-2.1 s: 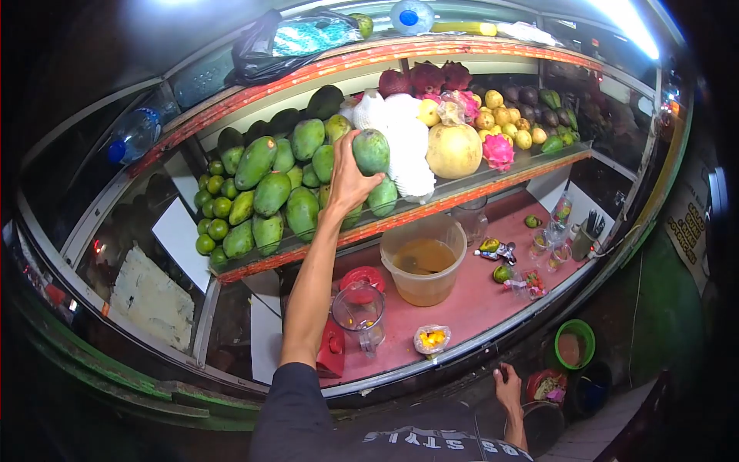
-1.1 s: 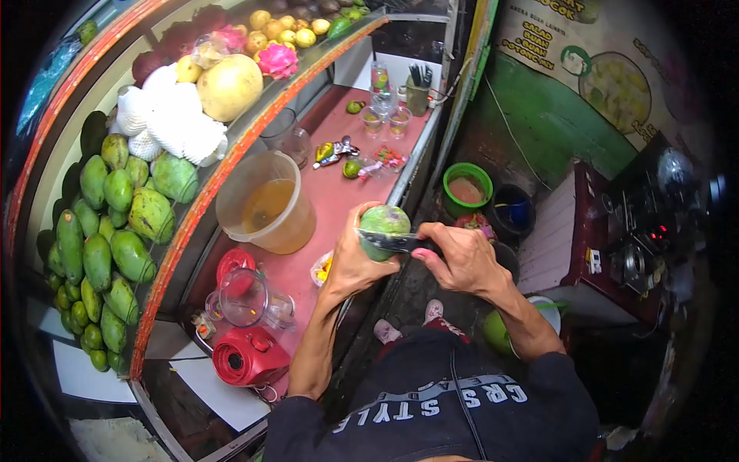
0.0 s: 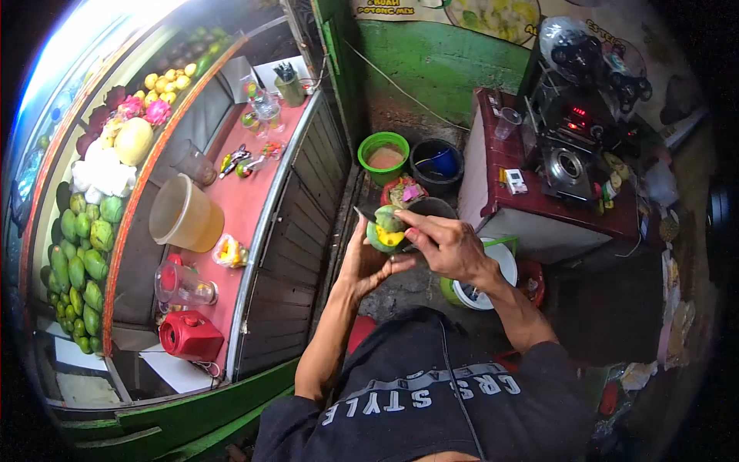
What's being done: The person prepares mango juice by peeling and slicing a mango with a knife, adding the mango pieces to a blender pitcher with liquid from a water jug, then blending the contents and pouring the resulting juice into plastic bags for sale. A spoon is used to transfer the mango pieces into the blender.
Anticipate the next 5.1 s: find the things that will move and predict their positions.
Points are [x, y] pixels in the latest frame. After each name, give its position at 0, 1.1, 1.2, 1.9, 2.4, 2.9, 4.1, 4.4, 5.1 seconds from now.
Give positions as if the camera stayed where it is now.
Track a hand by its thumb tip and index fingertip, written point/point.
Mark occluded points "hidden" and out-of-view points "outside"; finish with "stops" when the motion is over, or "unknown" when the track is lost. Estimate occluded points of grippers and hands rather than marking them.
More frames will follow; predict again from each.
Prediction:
mango: [387, 230] [460, 200] [479, 211] [591, 267] [593, 269] [562, 270] [588, 265] [589, 271] [594, 271]
black-handled knife: [367, 215] [488, 219] [504, 224] [604, 244] [594, 265] [563, 300] [604, 274] [602, 273] [581, 266]
left hand: [357, 211]/[395, 214] [453, 170]/[468, 180] [472, 179]/[483, 190] [594, 248]/[591, 244] [595, 255]/[596, 258] [562, 248]/[566, 258] [591, 248]/[588, 246] [594, 256]/[590, 252] [597, 257]/[594, 256]
right hand: [413, 235]/[403, 212] [486, 232]/[500, 209] [501, 234]/[513, 209] [606, 268]/[612, 248] [600, 275]/[594, 275] [567, 297]/[560, 301] [604, 283]/[606, 273] [603, 281]/[606, 269] [585, 276]/[578, 281]

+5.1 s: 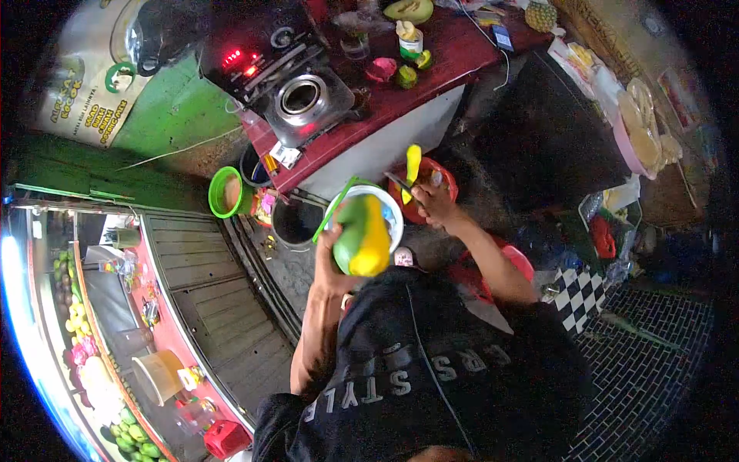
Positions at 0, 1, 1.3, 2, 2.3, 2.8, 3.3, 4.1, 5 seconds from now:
mango: [361, 237] [352, 212] [353, 216] [356, 221] [369, 223] [374, 233] [363, 226] [363, 218] [386, 231]
black-handled knife: [403, 185] [348, 234] [353, 222] [382, 206] [360, 183] [380, 194] [421, 201] [362, 233] [400, 211]
left hand: [338, 229]/[362, 204] [320, 201]/[343, 199] [321, 200]/[346, 195] [334, 204]/[358, 192] [348, 208]/[365, 193] [355, 224]/[367, 204] [336, 215]/[360, 201] [331, 207]/[356, 200] [363, 206]/[386, 203]
right hand: [415, 193]/[414, 202] [370, 247]/[370, 228] [376, 234]/[378, 214] [395, 216]/[393, 195] [394, 204]/[385, 179] [393, 199]/[387, 203] [425, 201]/[423, 208] [384, 245]/[387, 227] [411, 223]/[405, 200]

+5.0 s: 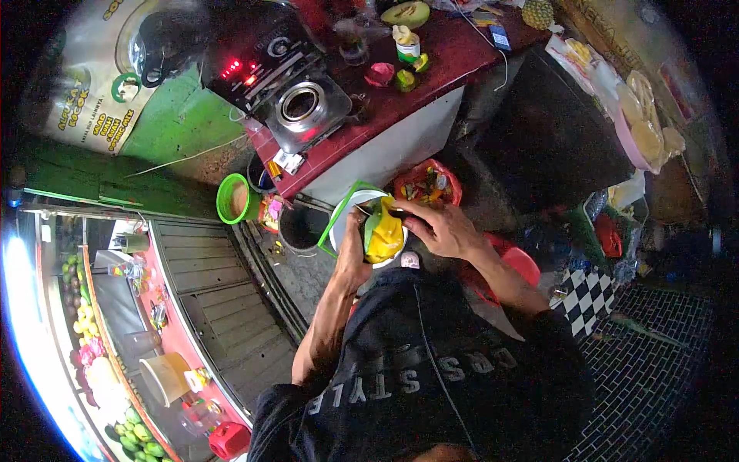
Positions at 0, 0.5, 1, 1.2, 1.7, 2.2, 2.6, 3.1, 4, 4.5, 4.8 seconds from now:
mango: [382, 232] [380, 229] [334, 239] [295, 253] [228, 361] [187, 427] [194, 446] [183, 452] [184, 446] [188, 444] [193, 443]
black-handled knife: [394, 213] [417, 194] [344, 248] [305, 276] [226, 346] [180, 433] [171, 428] [189, 451] [175, 437] [171, 435] [178, 435]
left hand: [358, 208]/[382, 205] [357, 217]/[379, 199] [304, 229]/[329, 213] [269, 254]/[289, 235] [210, 374]/[210, 353] [184, 438]/[177, 428] [192, 456]/[186, 447] [184, 461]/[176, 453] [183, 456]/[177, 449] [187, 454]/[180, 445] [192, 453]/[185, 445]
right hand: [406, 224]/[398, 201] [428, 197]/[428, 206] [391, 214]/[391, 199] [322, 277]/[317, 260] [224, 352]/[213, 346] [174, 424]/[168, 427] [170, 426]/[169, 435] [180, 450]/[177, 446] [174, 442]/[170, 441] [170, 438]/[170, 437] [169, 433]/[171, 430]

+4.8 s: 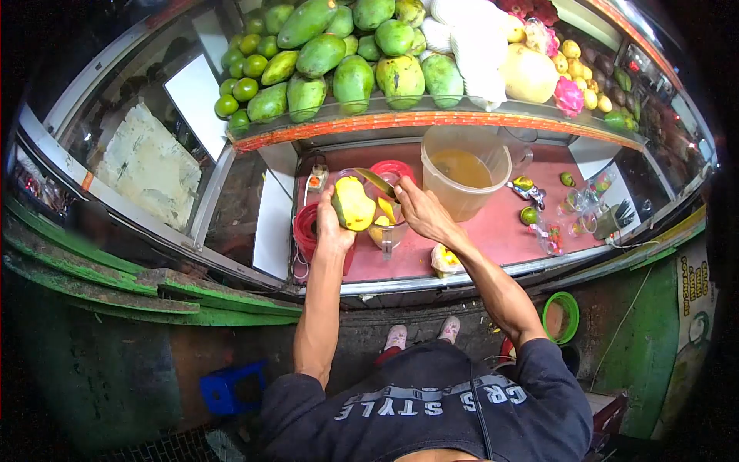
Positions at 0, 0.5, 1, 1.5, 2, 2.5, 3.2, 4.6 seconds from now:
mango: [352, 203] [365, 200] [502, 238] [498, 233] stops
black-handled knife: [381, 185] [419, 197] [517, 237] [511, 228] stops
clear blender pitcher: [385, 219] [385, 219] [385, 219] [385, 219] [386, 208] [425, 226] [423, 226] [386, 209]
black ladle: hidden [450, 173] [450, 173] [451, 172] [449, 173] [460, 163] [476, 169] [474, 176]
left hand: [330, 186]/[351, 180] [343, 185]/[358, 178] [501, 222]/[506, 222] [497, 245]/[492, 242] [385, 225]/[369, 229] [404, 195]/[400, 199] [400, 188]/[401, 194] [338, 196]/[344, 193]
right hand: [400, 191]/[403, 195] [443, 194]/[442, 203] [518, 255]/[523, 241] [481, 171]/[471, 161] [476, 164]/[479, 163] [525, 147]/[521, 155] [501, 170]/[500, 165] [503, 178]/[499, 170]

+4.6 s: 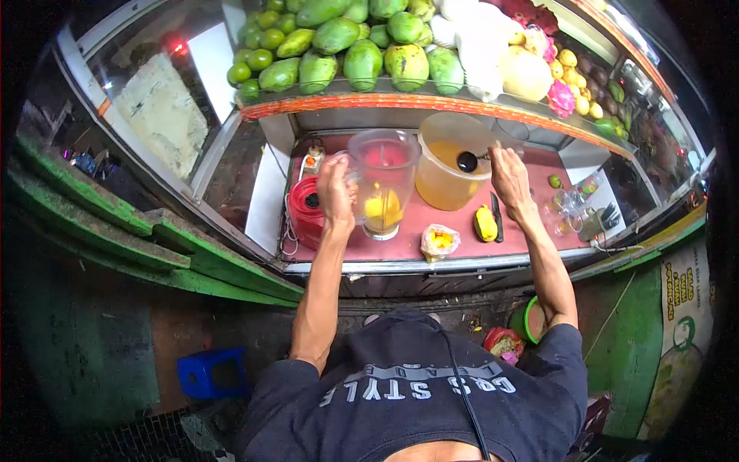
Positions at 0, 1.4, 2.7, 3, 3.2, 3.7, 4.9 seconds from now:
clear blender pitcher: [383, 182] [305, 182] [306, 175] stops
red blender lid: [386, 155] [285, 141] [295, 141] stops
black ladle: [468, 162] [439, 147] stops
left hand: [341, 161]/[346, 160] [292, 183]/[277, 173] [258, 118]/[208, 86] unknown
right hand: [496, 160]/[493, 153] [287, 167]/[276, 147] unknown

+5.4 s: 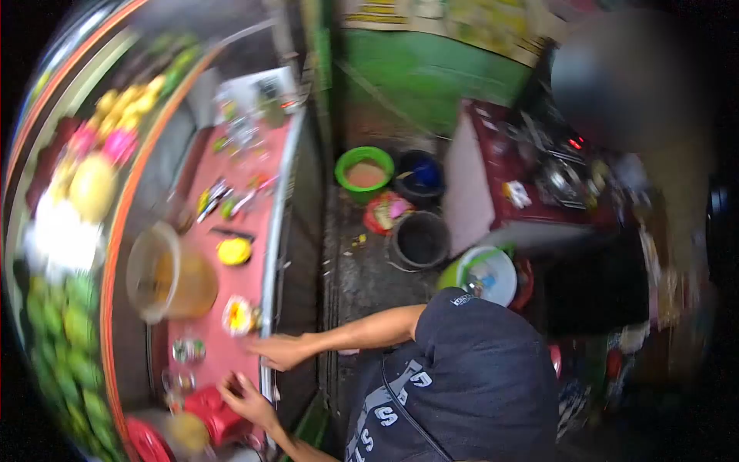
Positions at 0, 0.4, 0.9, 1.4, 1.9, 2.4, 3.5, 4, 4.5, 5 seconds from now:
strip of mango peel: hidden hidden [488, 325] [488, 325] [488, 325] [478, 327] [495, 316] [519, 304] hidden hidden
left hand: [238, 376]/[230, 374] [390, 325]/[381, 318] [475, 297]/[467, 288] [434, 294]/[427, 285] [454, 367]/[450, 360] [437, 358]/[431, 354] [414, 346]/[405, 344] [456, 321]/[446, 320] [468, 336]/[456, 337] [516, 332]/[502, 333]
right hand: [263, 364]/[246, 351] [458, 302]/[454, 294] [552, 316]/[551, 315] [553, 304]/[552, 303] [509, 322]/[510, 323] [476, 333]/[478, 332] [494, 315]/[498, 311] [520, 308]/[525, 302] [604, 190]/[612, 188] [598, 166]/[603, 160]

